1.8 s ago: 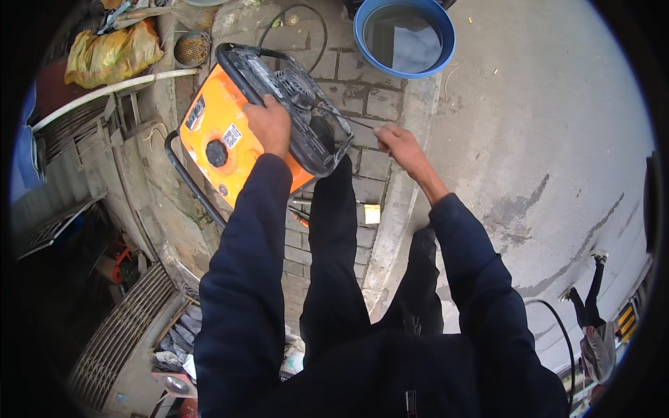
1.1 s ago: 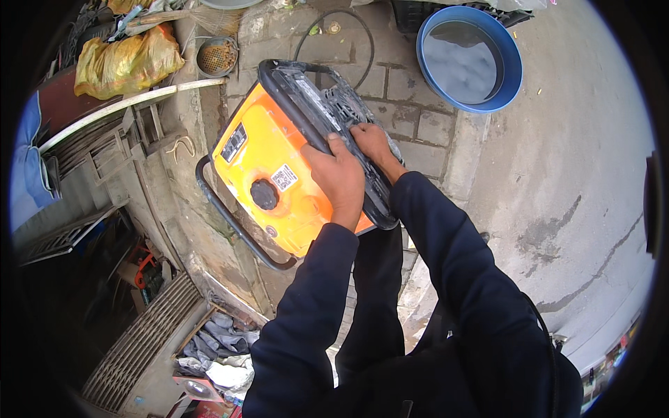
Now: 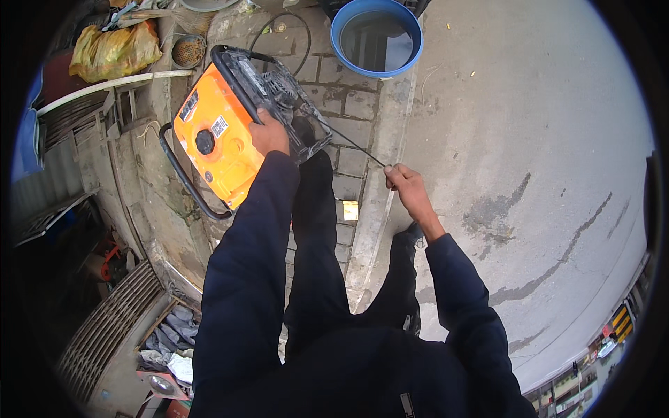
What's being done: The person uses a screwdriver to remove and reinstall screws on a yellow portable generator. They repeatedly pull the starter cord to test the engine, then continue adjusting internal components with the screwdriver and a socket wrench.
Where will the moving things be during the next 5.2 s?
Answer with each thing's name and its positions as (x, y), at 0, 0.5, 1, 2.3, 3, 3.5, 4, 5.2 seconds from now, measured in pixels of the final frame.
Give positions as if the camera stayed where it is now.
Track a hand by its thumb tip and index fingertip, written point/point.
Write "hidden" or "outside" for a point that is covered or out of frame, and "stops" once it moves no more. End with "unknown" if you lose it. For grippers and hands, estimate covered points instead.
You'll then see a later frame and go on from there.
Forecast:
black starter cord handle: (390, 171) (288, 105) (291, 107) (302, 123) hidden hidden hidden hidden
left hand: (261, 108)/(260, 124) (269, 116)/(270, 125) (267, 111)/(269, 126) (257, 113)/(260, 125) (248, 128)/(250, 118) (201, 203)/(197, 196) (197, 206)/(195, 199) (167, 195)/(166, 194)
right hand: (396, 174)/(397, 189) (286, 102)/(290, 110) (294, 106)/(295, 118) (303, 129)/(298, 126) (303, 155)/(299, 143) (321, 150)/(321, 137) (328, 151)/(324, 139) (301, 175)/(300, 171)

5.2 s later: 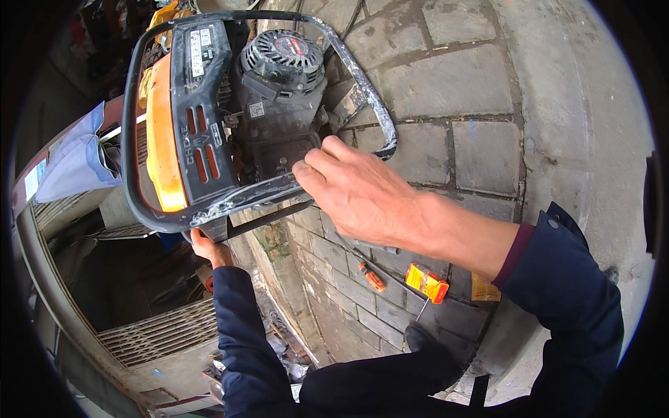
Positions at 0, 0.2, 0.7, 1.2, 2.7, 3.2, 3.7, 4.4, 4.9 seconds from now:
black round fuel cap: (154, 149) (154, 149) (154, 149) (154, 149) (156, 151) (153, 154) (125, 130) (145, 158) (159, 156)
left hand: (194, 220)/(199, 219) (194, 224)/(197, 221) (199, 222)/(207, 227) (210, 241)/(222, 239) (188, 203)/(200, 202) (190, 206)/(201, 203) (195, 209)/(211, 210) (205, 209)/(221, 220) (199, 204)/(216, 215)
right hand: (328, 190)/(316, 180) (326, 185)/(316, 176) (237, 221)/(218, 157) (107, 144)/(90, 120) (170, 149)/(166, 124) (165, 149)/(161, 128) (126, 116)/(149, 107) (158, 165)/(162, 134) (173, 145)/(169, 138)

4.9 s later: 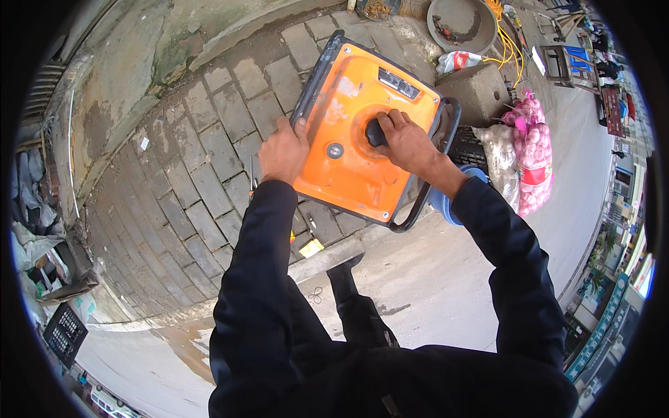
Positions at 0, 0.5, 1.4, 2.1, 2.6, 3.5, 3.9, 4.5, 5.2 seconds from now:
black starter cord handle: hidden hidden hidden hidden hidden hidden (408, 180) (406, 168) (409, 165)
left hand: (302, 122)/(285, 129) (304, 120)/(289, 130) (304, 119)/(288, 128) (304, 120)/(288, 128) (305, 121)/(288, 127) (417, 162)/(407, 148) (418, 161)/(404, 148) (410, 165)/(402, 159) (420, 163)/(403, 176)
right hand: (380, 148)/(382, 118) (376, 148)/(389, 119) (367, 141)/(393, 118) (366, 135)/(386, 113) (374, 135)/(394, 126) (383, 284)/(379, 283) (387, 243)/(383, 241) (387, 160)/(384, 155) (393, 159)/(381, 155)

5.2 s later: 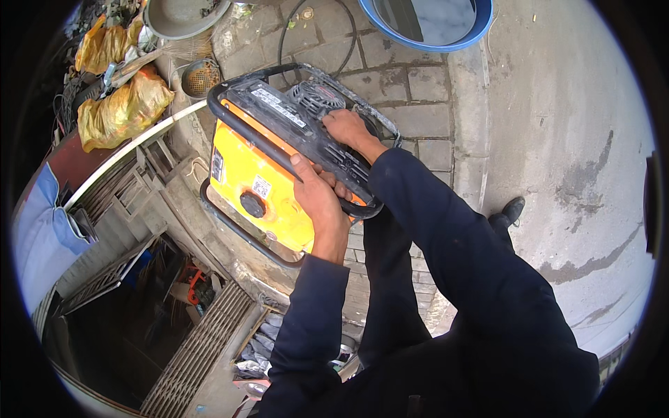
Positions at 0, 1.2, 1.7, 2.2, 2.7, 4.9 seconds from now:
black starter cord handle: (328, 119) (372, 140) (334, 123) (361, 133) (395, 148) (475, 192)
left hand: (288, 153)/(313, 165) (297, 153)/(313, 160) (294, 152)/(314, 160) (291, 133)/(311, 142) (299, 153)/(317, 156) (288, 153)/(314, 164)
right hand: (331, 121)/(333, 125) (373, 136)/(378, 148) (339, 121)/(340, 128) unknown

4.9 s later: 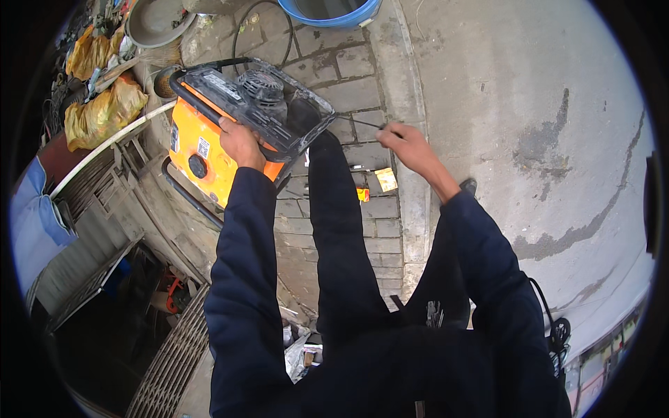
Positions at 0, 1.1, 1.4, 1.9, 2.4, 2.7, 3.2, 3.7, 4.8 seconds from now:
black starter cord handle: (385, 131) (281, 109) (281, 109) (275, 109) (516, 305) (592, 312) (309, 110) (278, 98) (277, 98)
right hand: (383, 138)/(388, 147) (291, 139)/(279, 123) (285, 138)/(280, 122) (267, 117)/(273, 115) (507, 291)/(502, 301) (593, 290)/(586, 303) (301, 114)/(310, 115) (270, 104)/(275, 102) (269, 103)/(273, 99)

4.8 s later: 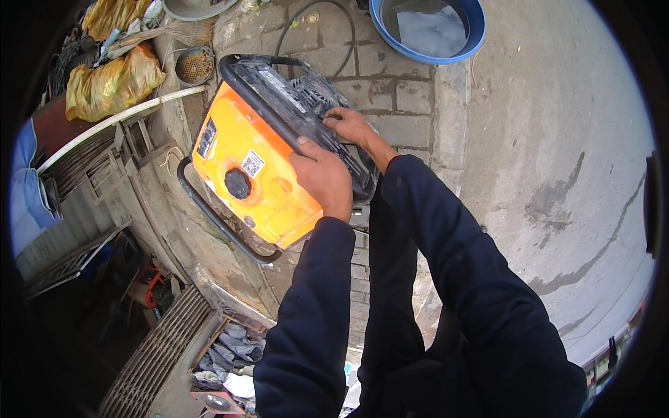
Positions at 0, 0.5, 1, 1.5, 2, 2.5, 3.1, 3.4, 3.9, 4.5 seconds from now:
left hand: (302, 138)/(309, 153) (301, 137)/(308, 152) (302, 136)/(310, 152) (311, 130)/(319, 145) (345, 118)/(343, 121) (342, 99)/(332, 106) (394, 247)/(393, 241) (365, 244)/(364, 240) (358, 224)/(357, 219) (334, 228)/(333, 226)
right hand: (324, 122)/(325, 117) (323, 122)/(324, 117) (324, 122)/(326, 117) (340, 109)/(346, 97) (281, 114)/(300, 92) (314, 77)/(307, 60) (285, 39)/(305, 14) (274, 34)/(302, 16) (320, 90)/(338, 65) (331, 131)/(343, 117)

